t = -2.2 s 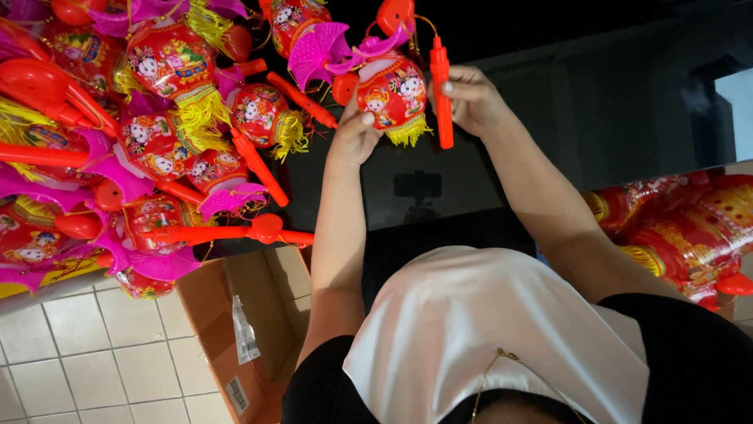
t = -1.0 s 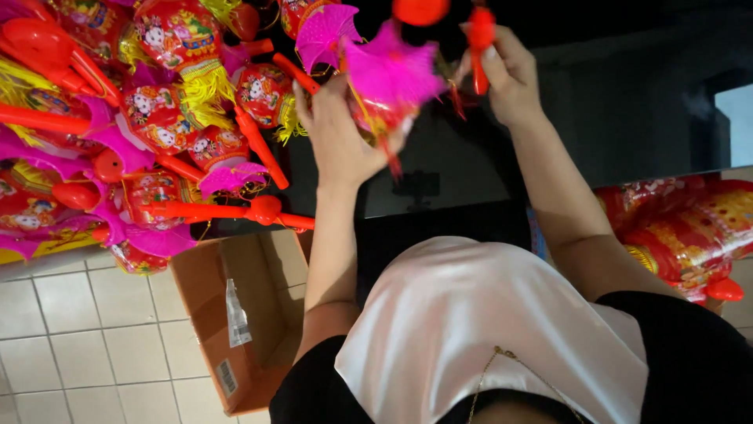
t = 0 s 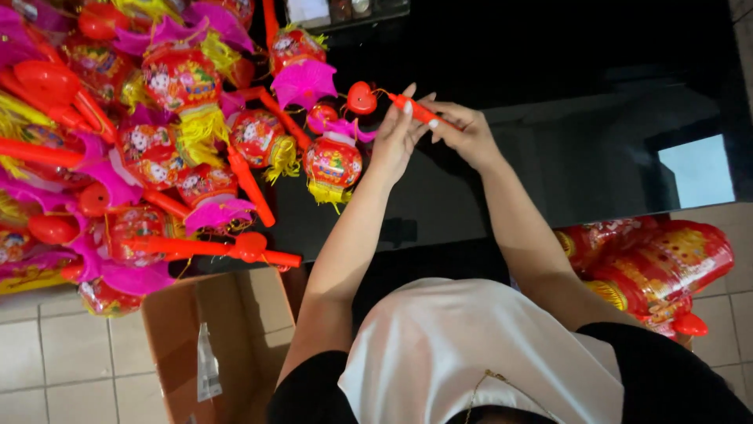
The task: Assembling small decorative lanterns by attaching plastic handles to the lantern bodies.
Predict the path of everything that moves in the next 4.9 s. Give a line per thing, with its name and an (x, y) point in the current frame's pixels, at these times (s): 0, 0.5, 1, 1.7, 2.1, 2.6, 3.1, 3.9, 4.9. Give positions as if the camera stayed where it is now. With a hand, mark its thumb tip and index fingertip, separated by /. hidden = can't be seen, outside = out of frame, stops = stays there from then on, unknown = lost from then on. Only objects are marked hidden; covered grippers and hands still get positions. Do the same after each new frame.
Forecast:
red plastic lantern handle: (418, 113) (423, 121) (424, 116) (422, 114) (419, 114) (420, 114) (415, 117) (404, 133) (391, 118)
left hand: (410, 106)/(414, 87) (406, 113)/(409, 101) (401, 109)/(403, 94) (389, 102)/(394, 90) (386, 101)/(393, 89) (384, 100)/(393, 92) (380, 101)/(392, 95) (357, 96)/(374, 99) (373, 99)/(387, 97)
right hand: (429, 122)/(424, 103) (426, 132)/(436, 136) (430, 125)/(441, 134) (431, 126)/(444, 116) (431, 126)/(441, 122) (433, 126)/(437, 119) (437, 129)/(438, 117) (400, 140)/(403, 122) (389, 136)/(389, 106)

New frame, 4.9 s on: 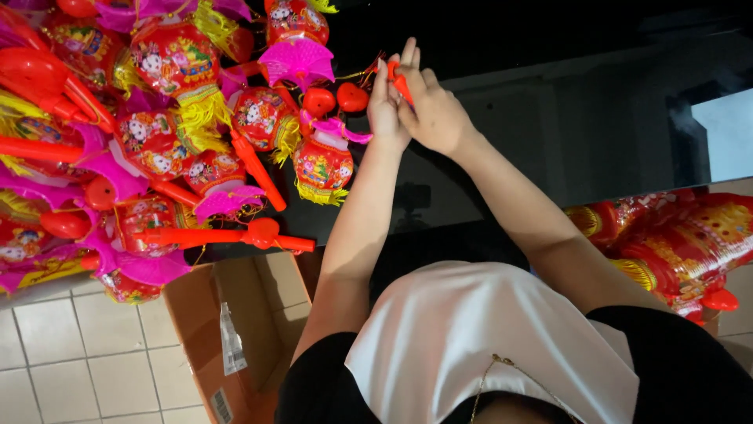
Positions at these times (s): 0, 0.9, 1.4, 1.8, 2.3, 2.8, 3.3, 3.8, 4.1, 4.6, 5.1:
red plastic lantern handle: (401, 85) (428, 79) (446, 75) (423, 91) (428, 87) (418, 88) (422, 83) stops
left hand: (381, 64)/(396, 60) (374, 57)/(390, 48) (383, 64)/(388, 53) (383, 67)/(386, 61) (393, 69)/(395, 49) (384, 65)/(387, 50) (392, 66)/(395, 48) (387, 66)/(383, 51) (392, 65)/(392, 45) (390, 67)/(388, 46) (387, 66)/(385, 46)

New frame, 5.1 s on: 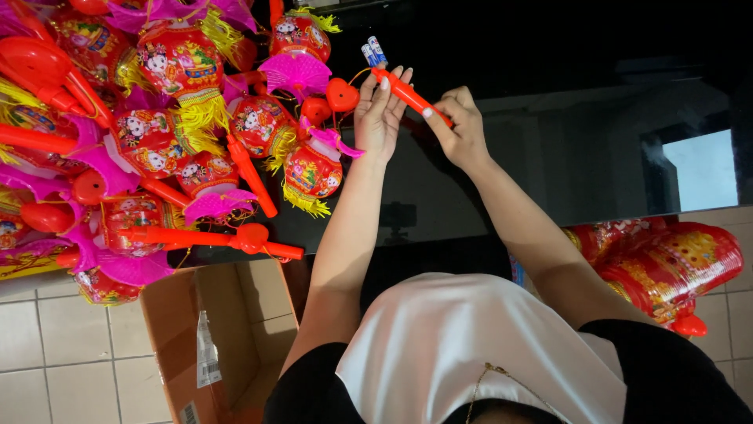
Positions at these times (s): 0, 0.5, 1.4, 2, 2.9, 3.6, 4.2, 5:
small red lantern with pink top and yellow tassel: (313, 170) (313, 170) (313, 170) (313, 170) (313, 170) (241, 235) (252, 335) (267, 309)
red plastic lantern handle: (415, 100) (415, 101) (417, 102) (417, 100) (422, 62) (329, 218) (214, 319) (254, 282)
left hand: (385, 83)/(384, 65) (386, 85)/(385, 66) (386, 85)/(385, 65) (388, 85)/(385, 64) (441, 123)/(419, 90) (308, 282)/(179, 275) (242, 333)/(244, 324) (264, 293)/(254, 296)
right hand: (426, 112)/(431, 116) (424, 114)/(431, 114) (418, 121)/(427, 108) (424, 114)/(430, 110) (447, 89)/(436, 85) (337, 241)/(319, 257) (238, 321)/(245, 312) unknown

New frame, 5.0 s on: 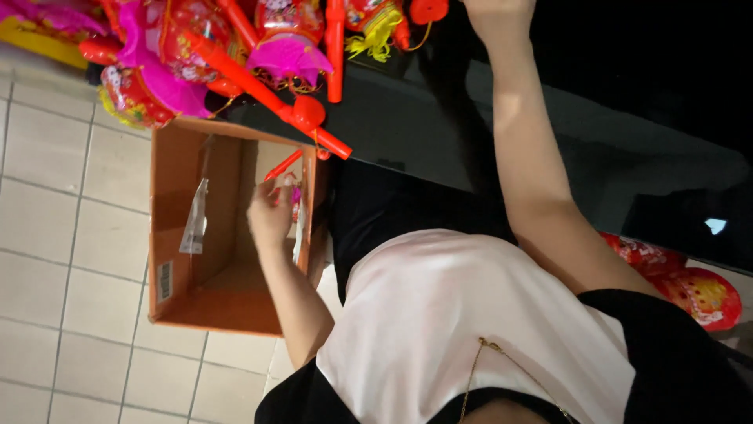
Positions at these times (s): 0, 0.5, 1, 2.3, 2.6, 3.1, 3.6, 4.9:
small red lantern with pink top and yellow tassel: (286, 198) (301, 194) stops
small red lantern with pink top and yellow tassel: hidden hidden (522, 21) (503, 10) (512, 15) (520, 30) (504, 51) (475, 33)
red plastic lantern handle: hidden hidden (569, 195) (502, 107) (516, 109) (531, 118) (520, 128) (518, 79)
left hand: (290, 180)/(275, 180) (348, 149)/(296, 125) (530, 98)/outside (490, 61)/(461, 56) (492, 52)/outside (439, 31)/(437, 38) (477, 48)/outside (451, 48)/(457, 0)

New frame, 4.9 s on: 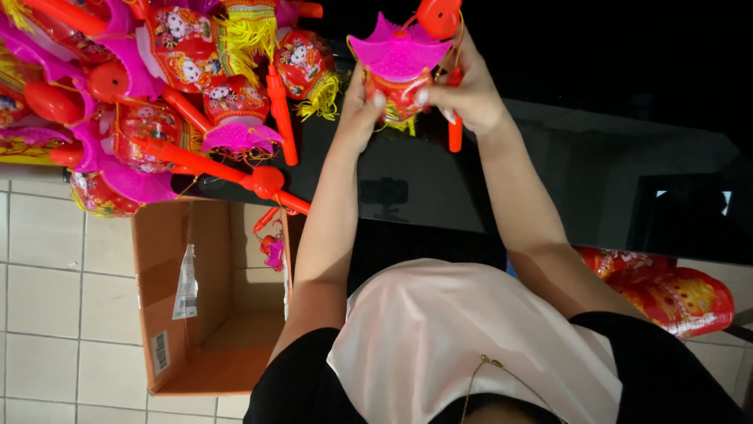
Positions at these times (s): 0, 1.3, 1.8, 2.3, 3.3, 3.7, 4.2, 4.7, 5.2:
small red lantern with pink top and yellow tassel: (398, 82) (374, 121) (358, 103) stops
red plastic lantern handle: (454, 112) (454, 93) (461, 81) (456, 88) (461, 70) (464, 68) (454, 72) (453, 66) (458, 67)
left hand: (382, 96)/(384, 50) (401, 159)/(321, 125) (457, 64)/(440, 37) (448, 63)/(459, 39) (431, 60)/(437, 45) (424, 54)/(433, 40) (414, 51)/(427, 37) stops
right hand: (417, 94)/(426, 25) (445, 74)/(439, 62) (461, 73)/(457, 75) (453, 75)/(442, 72) (467, 74)/(463, 67) (473, 71)/(487, 83) (469, 78)/(481, 105) (466, 84)/(476, 68) (476, 81)/(481, 61)

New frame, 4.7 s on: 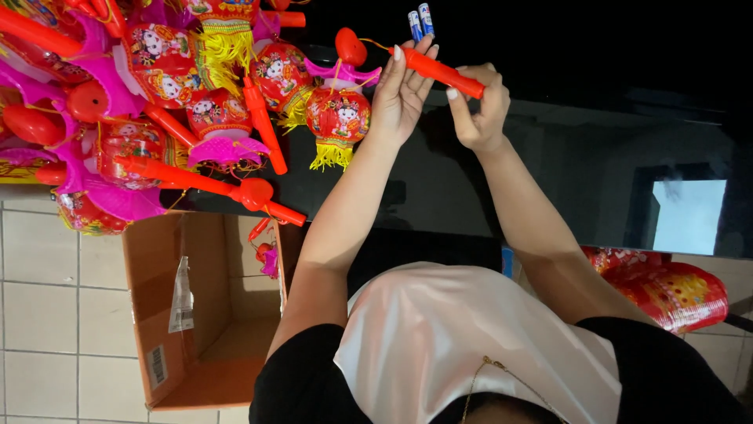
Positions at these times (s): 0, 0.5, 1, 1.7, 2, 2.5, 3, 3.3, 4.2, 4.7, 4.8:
blue and white battery: (415, 26) (415, 26) (415, 26) (415, 26) (415, 26) (415, 26) (422, 24) (469, 32) stops
blue and white battery: (426, 20) (426, 20) (426, 20) (426, 20) (426, 20) (426, 20) (455, 26) (476, 30) (504, 28) (497, 25) (496, 27)
red plastic lantern handle: (440, 72) (444, 72) (446, 74) (449, 68) (474, 44) (418, 74) (420, 75) (423, 76) (443, 74) stops
left hand: (398, 53)/(413, 43) (401, 54)/(414, 45) (402, 53)/(413, 46) (401, 53)/(411, 44) (402, 53)/(414, 60) (415, 59)/(408, 64) (418, 57)/(410, 61) (425, 60)/(417, 63) (447, 81)/(431, 75) stops
right hand: (453, 89)/(462, 73) (462, 87)/(467, 67) (468, 89)/(474, 65) (463, 73)/(467, 67) (493, 56)/(492, 40) (449, 24)/(451, 14) (416, 25)/(428, 20) (476, 16)/(470, 11) (480, 21)/(493, 15) (487, 17)/(492, 12) (482, 22)/(490, 18)

